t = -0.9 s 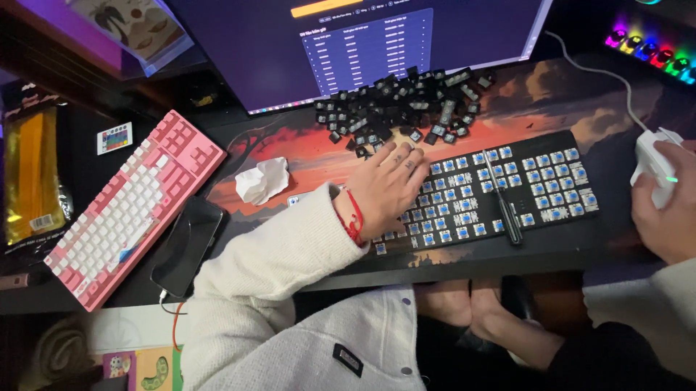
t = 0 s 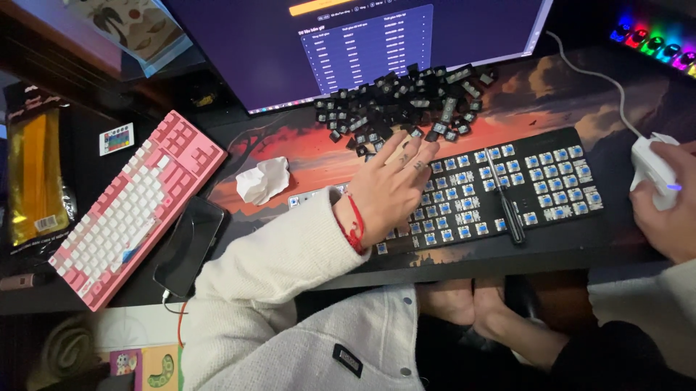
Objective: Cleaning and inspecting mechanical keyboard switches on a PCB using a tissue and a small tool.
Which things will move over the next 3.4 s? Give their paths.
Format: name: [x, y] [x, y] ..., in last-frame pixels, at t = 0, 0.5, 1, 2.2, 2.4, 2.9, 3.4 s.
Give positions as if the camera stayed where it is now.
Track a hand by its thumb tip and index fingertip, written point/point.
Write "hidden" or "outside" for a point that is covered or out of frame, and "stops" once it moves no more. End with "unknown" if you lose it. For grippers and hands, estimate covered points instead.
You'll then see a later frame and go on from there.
left hand: [424, 184]/[426, 165] [413, 200]/[419, 175] [409, 234]/[419, 177] [413, 204]/[414, 182] [417, 194]/[416, 178] [416, 196]/[419, 179] [422, 187]/[421, 173]
right hand: [645, 182]/[656, 144] [646, 190]/[646, 151] [645, 190]/[648, 152] [643, 191]/[646, 152] [644, 191]/[645, 153] [646, 185]/[653, 147] [657, 179]/[662, 146]

